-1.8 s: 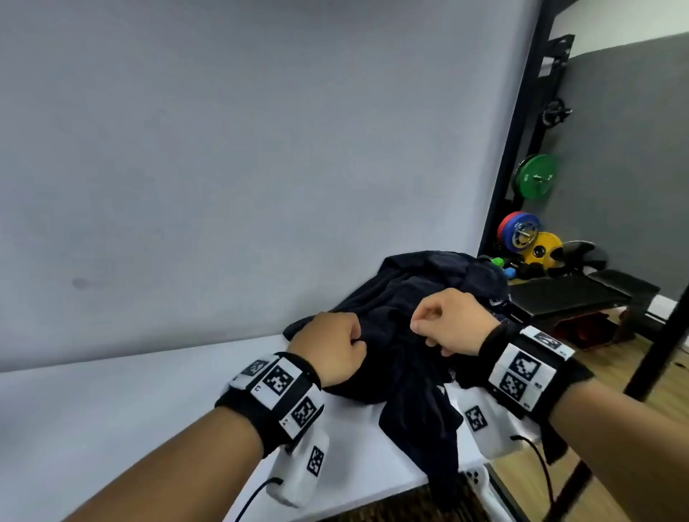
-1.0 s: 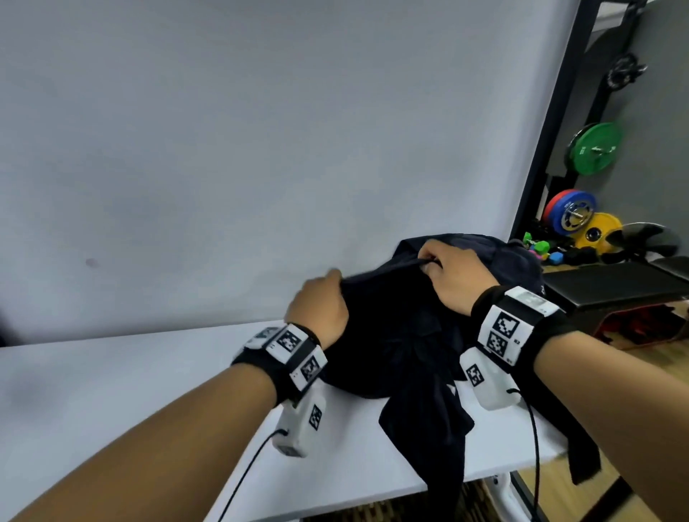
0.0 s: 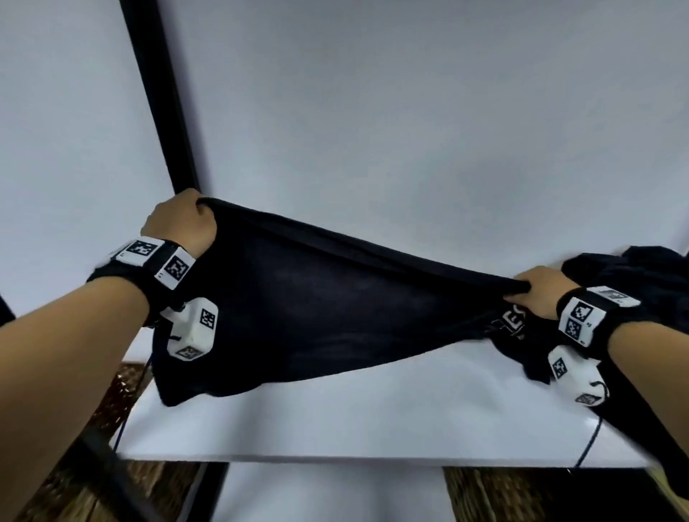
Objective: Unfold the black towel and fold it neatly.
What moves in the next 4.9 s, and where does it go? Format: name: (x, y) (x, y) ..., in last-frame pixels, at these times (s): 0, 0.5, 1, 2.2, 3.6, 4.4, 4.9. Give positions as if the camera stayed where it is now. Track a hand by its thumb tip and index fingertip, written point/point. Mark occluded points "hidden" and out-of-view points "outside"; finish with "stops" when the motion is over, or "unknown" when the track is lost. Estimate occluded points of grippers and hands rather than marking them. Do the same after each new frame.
black towel with white logo: (328, 301) (323, 336) (342, 338) (340, 341) (347, 323) (343, 332) (367, 337)
left hand: (202, 209)/(203, 208) (219, 246)/(221, 243) (209, 253)/(209, 253) (289, 274)/(289, 278) (332, 258)/(330, 256) (339, 279)/(346, 271) (315, 236)/(326, 220)
right hand: (507, 298)/(516, 302) (467, 274)/(469, 268) (496, 288)/(517, 299) (407, 302)/(389, 284) (352, 253)/(357, 264) (352, 295)/(334, 290) (382, 283)/(392, 280)

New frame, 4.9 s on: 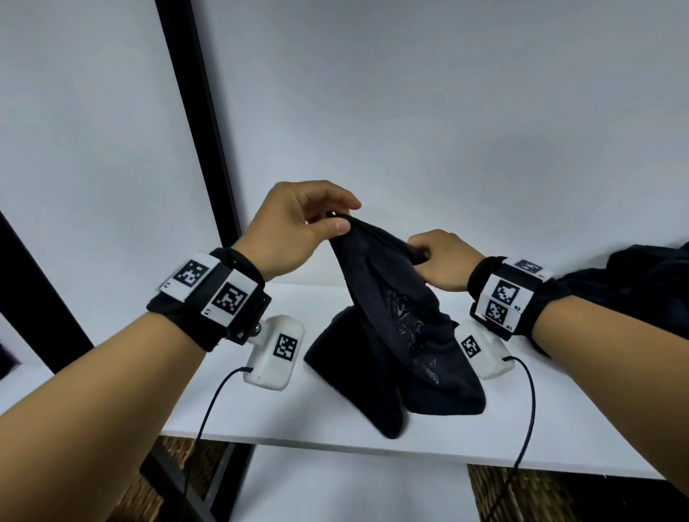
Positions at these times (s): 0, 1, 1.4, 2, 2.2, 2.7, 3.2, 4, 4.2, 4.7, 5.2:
black towel with white logo: (393, 328) (378, 272) (385, 235) (386, 334) (380, 389) (378, 385) (379, 380) (378, 377) (376, 372) stops
left hand: (341, 224)/(354, 207) (242, 168)/(252, 166) (231, 138)/(245, 137) (261, 199)/(273, 200) (284, 264)/(284, 260) (333, 363)/(332, 315) (333, 353)/(335, 296) (319, 357)/(331, 309) (321, 360)/(335, 309) (320, 471)/(330, 375) (278, 449)/(300, 417)
right hand: (410, 273)/(421, 271) (508, 187)/(507, 176) (532, 148)/(540, 144) (498, 221)/(510, 220) (474, 286)/(475, 281) (425, 338)/(429, 312) (427, 310)/(448, 304) (418, 354)/(416, 316) (420, 354)/(417, 315) (427, 437)/(413, 380) (475, 481)/(448, 439)

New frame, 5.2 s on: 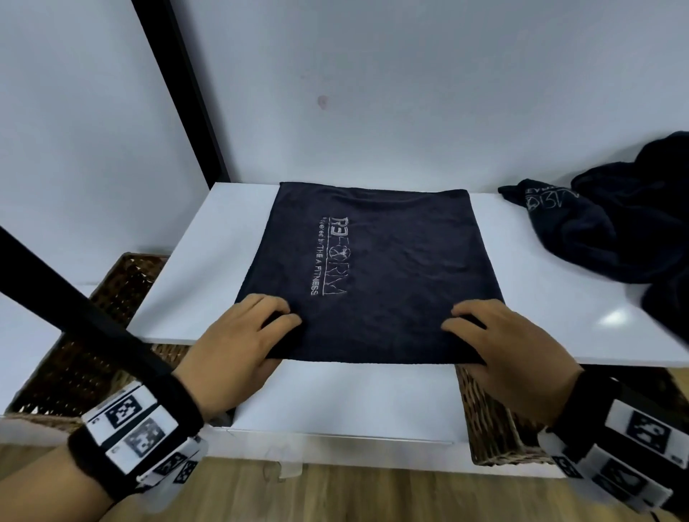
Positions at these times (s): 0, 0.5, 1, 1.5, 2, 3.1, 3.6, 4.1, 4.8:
black towel with white logo: (371, 274) (371, 271) (373, 273) (375, 272) (370, 267) (365, 253) (370, 265) (368, 270) (371, 258)
left hand: (275, 353)/(296, 322) (259, 333)/(266, 328) (269, 344)/(295, 332) (250, 322)/(280, 320) (247, 329)/(258, 318) (233, 339)/(232, 338) (236, 339)/(228, 330) (228, 349)/(232, 345) (238, 318)/(243, 316)
right hand: (475, 374)/(451, 337) (487, 349)/(475, 335) (516, 359)/(491, 352) (477, 368)/(477, 359) (372, 363)/(377, 340) (250, 299)/(250, 293) (243, 332)/(239, 337) (382, 369)/(369, 348) (532, 319)/(518, 313)

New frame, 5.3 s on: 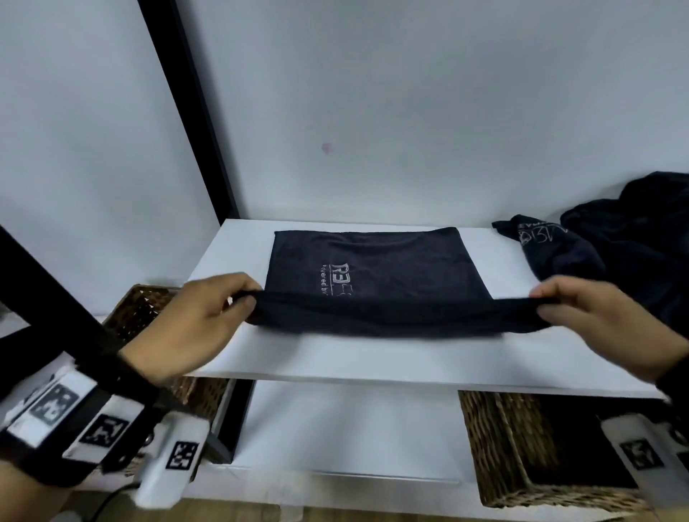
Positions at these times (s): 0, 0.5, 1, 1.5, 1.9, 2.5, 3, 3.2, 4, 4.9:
black towel with white logo: (379, 285) (373, 273) (367, 278) (371, 275) (375, 279) (374, 297) (372, 318) (371, 327) (373, 281) (371, 287)
left hand: (255, 299)/(262, 307) (276, 225)/(281, 226) (284, 229)/(279, 233) (323, 271)/(324, 258) (351, 309)/(357, 273) (352, 305)/(356, 285) (345, 389)/(370, 368) (327, 390)/(354, 375) (333, 230)/(332, 246) (359, 275)/(352, 245)
right hand: (537, 315)/(527, 312) (468, 234)/(462, 233) (458, 234)/(474, 250) (437, 269)/(433, 253) (429, 278)/(426, 253) (435, 328)/(424, 304) (449, 394)/(405, 359) (443, 383)/(409, 377) (404, 253)/(397, 246) (384, 277)/(393, 250)

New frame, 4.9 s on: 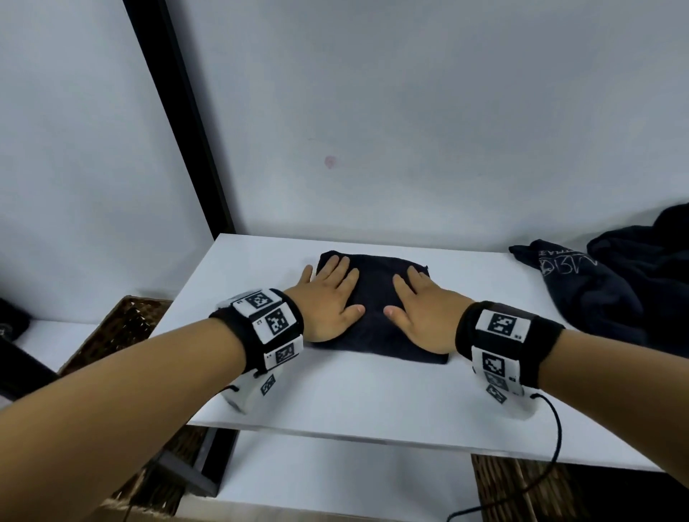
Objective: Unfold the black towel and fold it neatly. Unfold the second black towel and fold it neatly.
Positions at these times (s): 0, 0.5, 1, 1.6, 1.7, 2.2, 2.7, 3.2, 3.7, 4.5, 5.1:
black towel with white logo: (375, 305) (375, 301) (371, 298) (285, 259) (275, 252) (270, 267) (274, 265) (256, 255) stops
left hand: (360, 306)/(353, 269) (366, 309)/(360, 269) (357, 378)/(347, 322) (244, 310)/(245, 270) (249, 282)/(241, 269) (273, 255)/(268, 230) (308, 246)/(299, 227) (579, 320)/(559, 299) outside/(685, 308) outside/(673, 328) outside
right hand: (388, 309)/(399, 277) (387, 311)/(398, 278) (396, 359)/(387, 308) (286, 294)/(281, 271) (272, 286)/(270, 270) (265, 317)/(261, 277) (290, 295)/(292, 259) (606, 381)/(601, 355) outside outside outside

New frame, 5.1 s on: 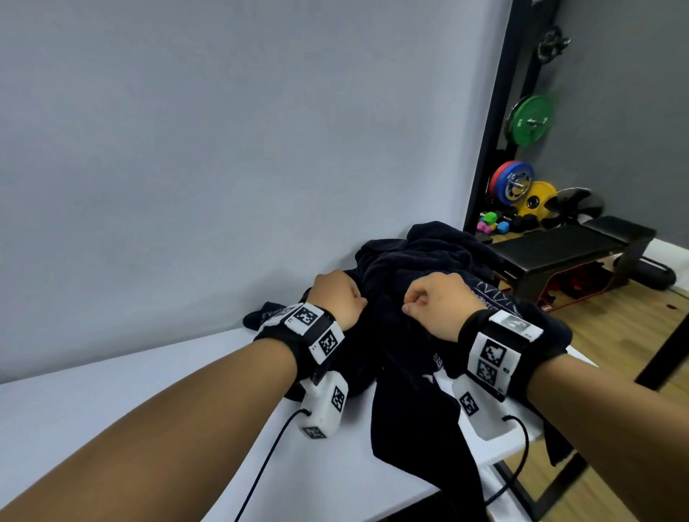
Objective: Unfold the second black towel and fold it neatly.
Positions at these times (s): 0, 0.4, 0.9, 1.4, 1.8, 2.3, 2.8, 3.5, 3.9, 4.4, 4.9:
black towel with white logo: (393, 361) (384, 328) (322, 278) (253, 317) (101, 407) outside (56, 474) (31, 505) (39, 507) (52, 488) (67, 520)
left hand: (365, 297)/(359, 304) (355, 199)/(354, 209) (246, 104)/(254, 114) (112, 223)/(103, 219) outside outside outside outside outside outside outside
right hand: (402, 306)/(406, 310) (381, 240)/(384, 213) (407, 202)/(411, 205) (304, 175)/(304, 190) (95, 366)/(118, 371) (109, 461)/(131, 423) (197, 461)/(186, 461) outside/(244, 487) (263, 476)/(284, 465) (128, 503)/(120, 469) (103, 473)/(109, 438)

